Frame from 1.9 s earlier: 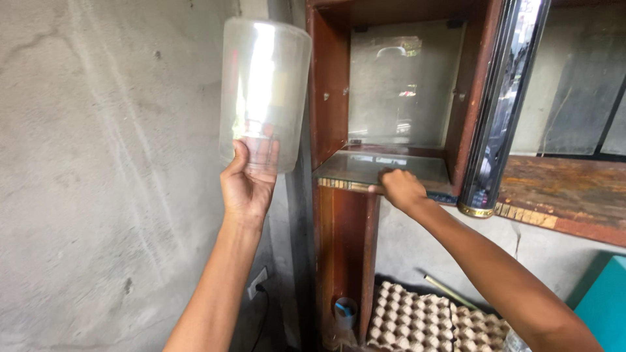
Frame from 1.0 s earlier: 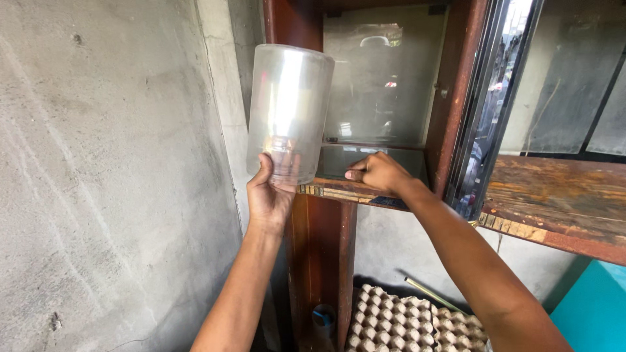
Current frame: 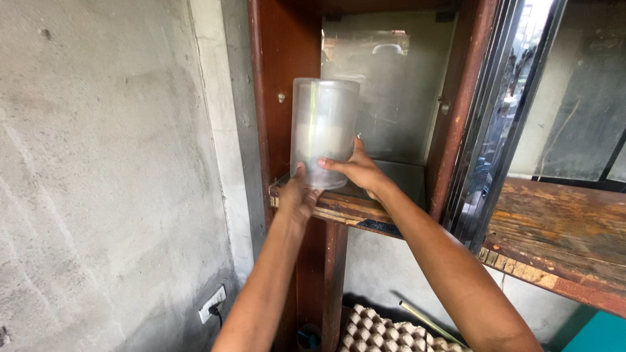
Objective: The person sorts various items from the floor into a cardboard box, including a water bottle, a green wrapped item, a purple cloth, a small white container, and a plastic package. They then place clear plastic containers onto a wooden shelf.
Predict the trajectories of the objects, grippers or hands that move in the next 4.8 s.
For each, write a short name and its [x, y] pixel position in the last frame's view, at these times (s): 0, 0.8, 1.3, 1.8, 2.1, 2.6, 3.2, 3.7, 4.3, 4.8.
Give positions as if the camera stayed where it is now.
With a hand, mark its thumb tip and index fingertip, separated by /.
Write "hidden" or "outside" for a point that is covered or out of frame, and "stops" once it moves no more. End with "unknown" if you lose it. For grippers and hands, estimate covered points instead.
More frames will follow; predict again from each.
round translucent plastic jar: [324, 133] [334, 121] [333, 121] [332, 133] stops
clear square jar with cartoon label: hidden hidden hidden hidden outside outside outside outside [416, 292] [310, 120]
clear square jar with holographic label: hidden hidden hidden hidden outside outside outside outside [197, 251] [79, 313]
left hand: [302, 164]/[312, 163] [320, 193]/[314, 187] [317, 196]/[310, 191] [412, 270]/[418, 233] outside outside outside outside [272, 240]/[274, 265] [155, 245]/[190, 232]
right hand: [318, 164]/[349, 136] [320, 144]/[363, 131] [319, 157]/[357, 132] [417, 258]/[425, 229] outside outside outside outside [553, 328]/[527, 269] [382, 139]/[384, 130]

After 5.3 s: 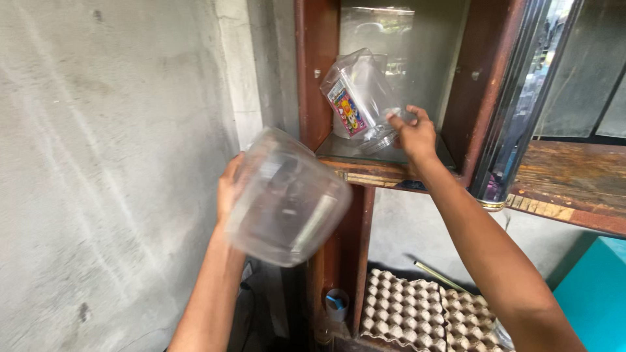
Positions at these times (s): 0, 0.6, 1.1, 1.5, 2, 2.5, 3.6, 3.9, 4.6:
clear square jar with cartoon label: [360, 100] [385, 87] [368, 94] [353, 99] [349, 99] [344, 101] [410, 101] [422, 102] [444, 83]
clear square jar with holographic label: [286, 198] [368, 146] [346, 131] [312, 121] [305, 111] [312, 108] [336, 107] [355, 102] [404, 104]
left hand: [251, 162]/[262, 153] [345, 131]/[353, 132] [335, 123]/[346, 122] [315, 123]/[326, 119] [308, 124]/[325, 134] [309, 124]/[331, 137] [298, 131]/[324, 142] [313, 130]/[335, 137] [355, 111]/[363, 132]
right hand: [392, 117]/[404, 109] [392, 140]/[396, 127] [364, 132]/[400, 100] [341, 125]/[383, 99] [345, 132]/[380, 101] [370, 128]/[372, 116] [411, 129]/[436, 103] [416, 128]/[451, 105] [405, 121]/[435, 88]

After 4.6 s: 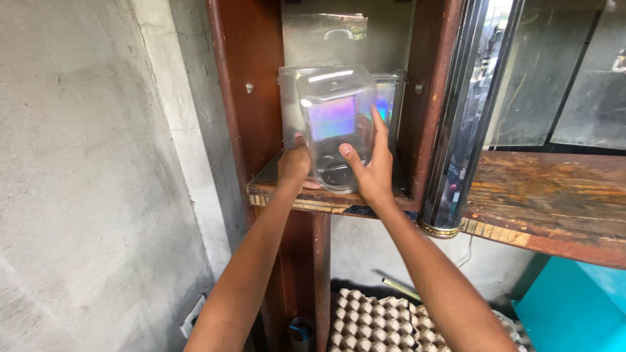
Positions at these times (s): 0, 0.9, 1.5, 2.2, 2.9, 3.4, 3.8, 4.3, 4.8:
clear square jar with cartoon label: [386, 110] [386, 110] [386, 110] hidden hidden hidden [368, 107] [366, 99] hidden
clear square jar with holographic label: [337, 127] [380, 119] [381, 118] [377, 120] [373, 119] [372, 118] [371, 115] [377, 111] [379, 115]
left hand: [296, 131]/[310, 152] [346, 119]/[349, 121] [342, 119]/[347, 126] [283, 146]/[293, 155] [291, 152]/[290, 154] [326, 91]/[334, 103] [350, 102]/[362, 108] [355, 99]/[371, 105] [335, 130]/[336, 133]
right hand: [340, 146]/[374, 107] [373, 154]/[381, 119] [370, 155]/[379, 123] [363, 161]/[372, 124] [357, 163]/[371, 131] [356, 162]/[373, 129] [348, 162]/[363, 129] [351, 158]/[356, 124] [360, 159]/[364, 133]

